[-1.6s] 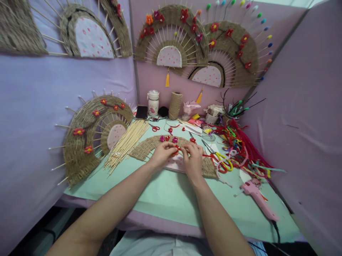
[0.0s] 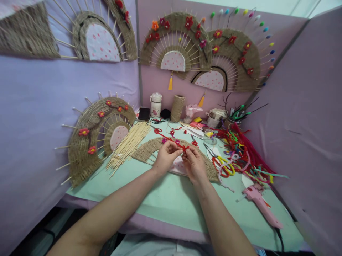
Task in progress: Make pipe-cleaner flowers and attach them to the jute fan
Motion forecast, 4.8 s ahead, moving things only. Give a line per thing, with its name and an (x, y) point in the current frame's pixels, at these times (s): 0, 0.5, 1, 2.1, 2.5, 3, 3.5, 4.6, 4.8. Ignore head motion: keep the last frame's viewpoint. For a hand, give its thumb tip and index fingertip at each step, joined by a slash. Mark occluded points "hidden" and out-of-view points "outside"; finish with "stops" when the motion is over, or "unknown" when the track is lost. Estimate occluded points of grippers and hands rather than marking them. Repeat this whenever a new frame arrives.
left hand: (184, 151)/(176, 149) (181, 153)/(181, 147) (181, 154)/(179, 153) (179, 152)/(174, 143) (181, 151)/(182, 145) (183, 152)/(181, 153) (184, 152)/(181, 151) (181, 152)/(176, 146) (182, 152)/(176, 147)
right hand: (187, 149)/(188, 149) (185, 150)/(186, 150) (184, 150)/(184, 152) (183, 151)/(186, 153) (186, 150)/(187, 152) (187, 150)/(185, 145) (186, 150)/(185, 153) stops

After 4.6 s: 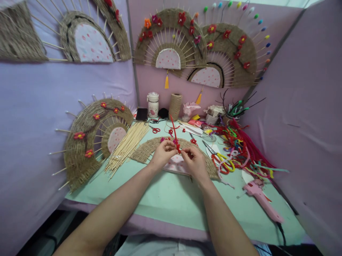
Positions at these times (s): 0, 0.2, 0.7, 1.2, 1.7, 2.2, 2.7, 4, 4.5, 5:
red pipe cleaner with flower loops: (177, 144) (177, 144) (178, 145) (178, 146) (179, 147) (180, 147) (184, 147) (169, 148) stops
left hand: (179, 151)/(174, 146) (180, 151)/(174, 147) (180, 152)/(174, 147) (179, 153)/(173, 149) (179, 154)/(174, 150) (179, 154)/(174, 150) (179, 153)/(178, 151) (178, 148)/(177, 148) stops
right hand: (182, 152)/(181, 154) (183, 151)/(183, 153) (184, 151)/(184, 154) (182, 153)/(179, 155) (183, 151)/(183, 155) (184, 150)/(183, 152) (183, 151)/(182, 155) (181, 153)/(181, 148) (182, 151)/(186, 148) (182, 152)/(186, 148)

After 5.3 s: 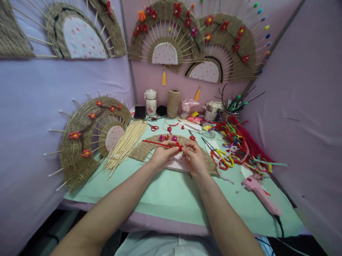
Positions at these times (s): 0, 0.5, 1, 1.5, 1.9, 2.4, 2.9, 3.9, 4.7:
red pipe cleaner with flower loops: (171, 146) (172, 147) (173, 148) (177, 147) (176, 146) (176, 145) (179, 143) (178, 144) (176, 146)
left hand: (180, 148)/(177, 145) (180, 150)/(179, 149) (181, 154)/(179, 148) (181, 154)/(179, 153) (180, 152)/(178, 153) (180, 150)/(180, 150) (181, 151)/(181, 150) (179, 149)/(179, 150) (178, 149)/(177, 150)
right hand: (183, 147)/(187, 145) (183, 149)/(185, 145) (182, 150)/(184, 146) (183, 149)/(183, 145) (184, 148)/(184, 145) (183, 150)/(185, 154) (183, 148)/(186, 155) (182, 149)/(182, 152) (182, 152)/(181, 154)

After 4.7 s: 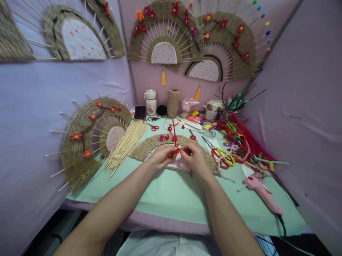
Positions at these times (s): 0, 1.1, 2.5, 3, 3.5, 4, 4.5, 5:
left hand: (178, 149)/(177, 150) (179, 150)/(180, 151) (177, 146)/(175, 139) (177, 145)/(177, 145) (177, 146)/(175, 150) (176, 146)/(174, 145) (177, 147)/(175, 146) (179, 150)/(179, 146)
right hand: (182, 151)/(182, 153) (181, 150)/(182, 154) (186, 145)/(184, 147) (182, 147)/(180, 146) (179, 150)/(178, 150) (182, 147)/(178, 145) (181, 146)/(180, 149) (181, 148)/(182, 151)

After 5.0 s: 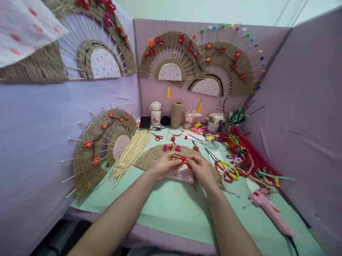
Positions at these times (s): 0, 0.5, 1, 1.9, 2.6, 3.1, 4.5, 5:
red pipe cleaner with flower loops: (183, 160) (184, 159) (183, 159) (184, 160) (183, 160) (182, 159) (194, 166) (191, 154)
left hand: (184, 161)/(183, 157) (185, 162)/(184, 159) (185, 164)/(186, 161) (185, 158)/(186, 160) (184, 164)/(182, 153) (184, 160)/(183, 154) (187, 166)/(187, 165) (185, 160)/(185, 157)
right hand: (186, 158)/(187, 162) (187, 156)/(186, 158) (186, 159)/(183, 160) (190, 157)/(186, 155) (186, 159)/(184, 162) (189, 157)/(186, 153) (190, 157)/(187, 159) (192, 154)/(191, 157)

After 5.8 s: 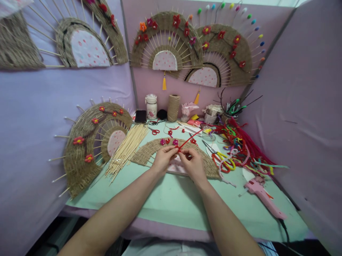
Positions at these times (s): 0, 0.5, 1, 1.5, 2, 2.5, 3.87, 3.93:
red pipe cleaner with flower loops: (183, 145) (177, 140) (184, 147) (179, 142) (181, 144) (188, 147) stops
left hand: (179, 149)/(178, 147) (176, 147)/(175, 145) (181, 152)/(180, 150) (177, 147)/(177, 146) (180, 149)/(179, 148) (184, 153)/(182, 152) (181, 150)/(180, 150) (182, 151)/(181, 150)
right hand: (180, 153)/(181, 154) (187, 149)/(185, 150) (184, 150)/(185, 152) (184, 149)/(185, 150) (184, 151)/(183, 154) (187, 149)/(186, 151) stops

